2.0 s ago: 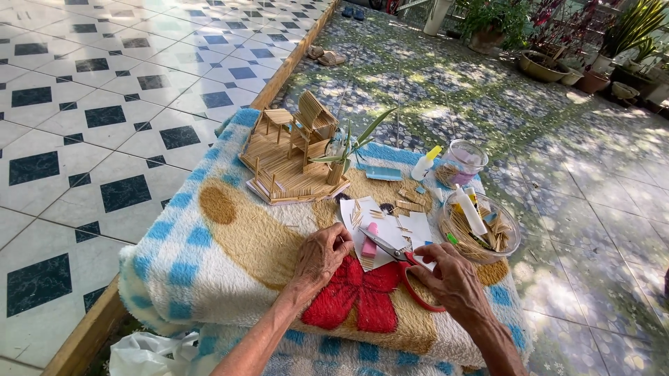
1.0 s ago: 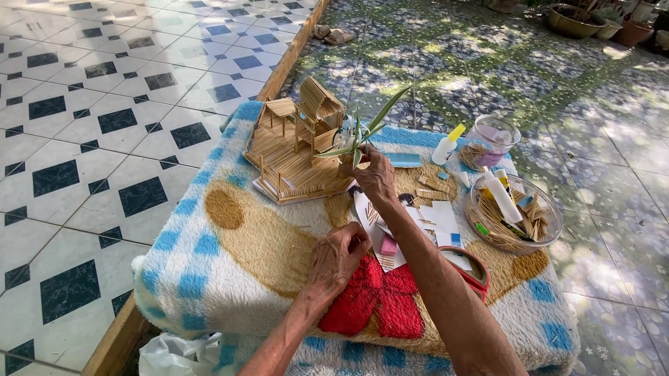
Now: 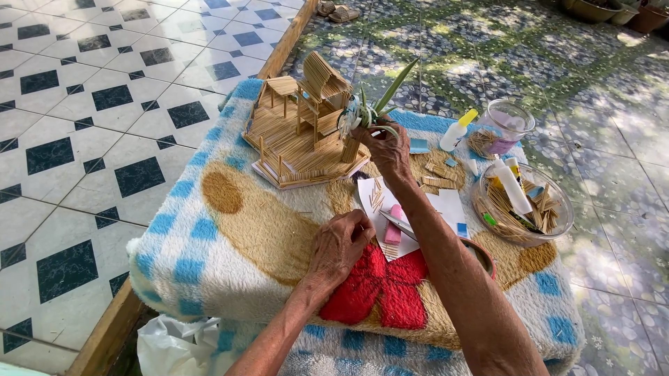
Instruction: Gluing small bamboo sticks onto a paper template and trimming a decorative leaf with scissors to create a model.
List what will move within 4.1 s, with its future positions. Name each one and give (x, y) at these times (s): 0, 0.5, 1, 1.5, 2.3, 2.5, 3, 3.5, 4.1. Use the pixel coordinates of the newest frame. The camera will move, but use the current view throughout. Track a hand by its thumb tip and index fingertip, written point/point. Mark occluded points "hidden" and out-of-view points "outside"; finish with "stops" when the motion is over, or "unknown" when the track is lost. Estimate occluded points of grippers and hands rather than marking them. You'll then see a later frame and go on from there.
red-handled scissors: (452, 249) (452, 249) (452, 249) (452, 249) (452, 249) (452, 249) (452, 249) (452, 249) (446, 235)
left hand: (369, 228)/(369, 232) (370, 226)/(368, 230) (350, 160)/(350, 162) (346, 148)/(348, 146) (355, 155)/(348, 154) (353, 158)/(349, 148) (355, 154)/(355, 150) (358, 155)/(353, 161) (359, 156)/(353, 158)
right hand: (353, 122)/(365, 119) (344, 129)/(358, 132) (366, 128)/(373, 127) (416, 146)/(416, 145) (557, 221)/(557, 220) (566, 205)/(565, 206) (571, 207)/(564, 206) (542, 208)/(537, 206) (462, 264)/(463, 247)

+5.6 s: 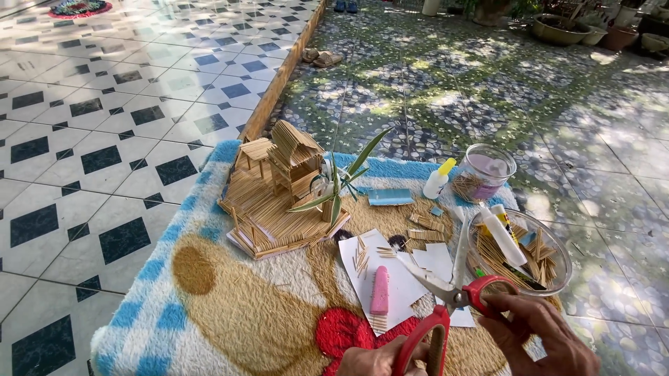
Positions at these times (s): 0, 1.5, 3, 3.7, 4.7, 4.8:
red-handled scissors: (452, 300) hidden (367, 217) (366, 208) (372, 184) (372, 183)
left hand: (412, 357)/(426, 343) (323, 226)/(313, 222) (330, 208)/(327, 194) (324, 204)/(332, 191) (331, 215)/(320, 194) (327, 216)/(319, 194)

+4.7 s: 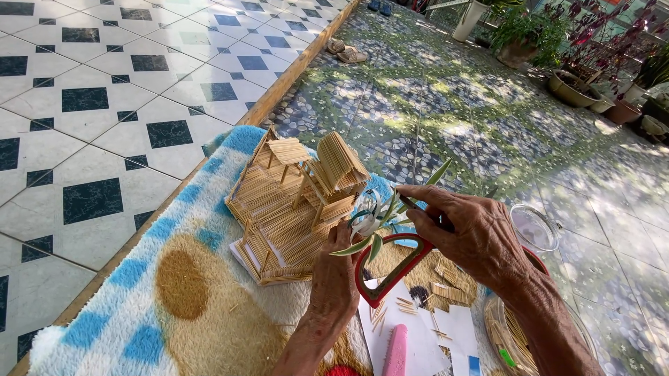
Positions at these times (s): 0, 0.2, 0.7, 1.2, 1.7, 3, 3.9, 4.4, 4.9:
red-handled scissors: (426, 236) (427, 236) (436, 230) (439, 227) (432, 227) (409, 273) (403, 285) (406, 279) (408, 276)
left hand: (358, 251)/(351, 224) (354, 250)/(350, 222) (367, 244)/(348, 222) (366, 243)/(348, 222) (365, 252)/(365, 231) (362, 248)/(364, 231) (360, 242)/(357, 223) (362, 241)/(365, 236) (360, 242)/(366, 229)
right hand: (414, 213)/(398, 187) (414, 211)/(399, 186) (420, 206)/(405, 184) (423, 205)/(410, 183) (416, 202)/(402, 185) (403, 237)/(388, 220) (396, 262)/(383, 224) (397, 257)/(384, 215) (401, 253)/(383, 213)

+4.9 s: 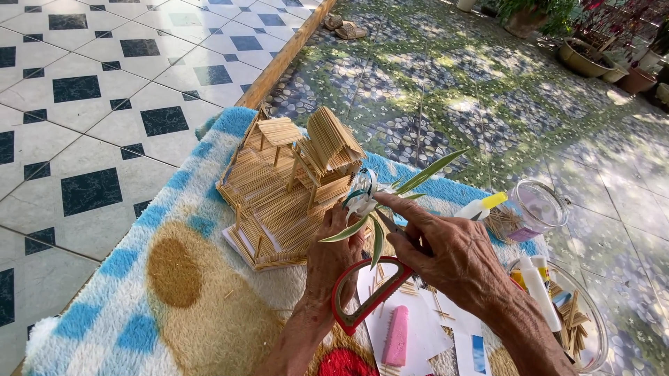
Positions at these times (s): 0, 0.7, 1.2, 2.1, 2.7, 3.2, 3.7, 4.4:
red-handled scissors: (406, 259) (403, 250) (404, 241) (443, 248) (406, 253) (422, 233) (440, 239) (402, 249)
left hand: (357, 225)/(362, 211) (360, 221)/(354, 212) (354, 226)/(359, 215) (360, 226)/(348, 208) (356, 229)/(352, 215) (365, 225)/(360, 216) (359, 224)/(345, 205) (361, 227)/(348, 218)
right hand: (398, 235)/(378, 194) (387, 225)/(376, 195) (395, 217)/(385, 187) (424, 215)/(409, 180) (390, 225)/(373, 197) (411, 204)/(390, 169) (417, 208)/(400, 171) (384, 223)/(358, 193)

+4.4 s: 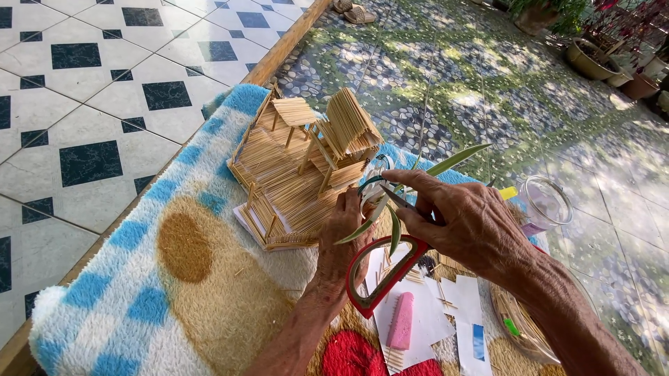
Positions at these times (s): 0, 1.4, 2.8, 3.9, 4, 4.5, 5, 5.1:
red-handled scissors: (422, 236) (427, 215) (413, 233) (410, 238) stops
left hand: (373, 213)/(361, 203) (364, 219)/(379, 207) (367, 214)/(367, 201) (375, 212)/(364, 201) (374, 214)/(363, 200) stops
right hand: (405, 209)/(380, 178) (412, 190)/(398, 160) (400, 210)/(383, 177) (398, 215)/(376, 175) stops

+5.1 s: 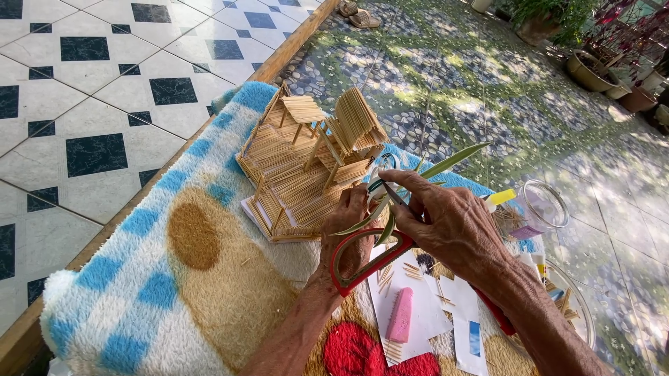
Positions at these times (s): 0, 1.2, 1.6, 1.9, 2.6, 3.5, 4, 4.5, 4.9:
red-handled scissors: (410, 232) (429, 211) (446, 202) (424, 233) (419, 230) (416, 223) (413, 221) (417, 223) (420, 225)
right hand: (403, 207)/(381, 173) (433, 192)/(418, 151) (446, 179)/(435, 135) (412, 210)/(398, 175) (405, 211)/(390, 168) (402, 201)/(383, 170) (397, 197)/(384, 167) (401, 193)/(388, 176) (405, 192)/(391, 178)

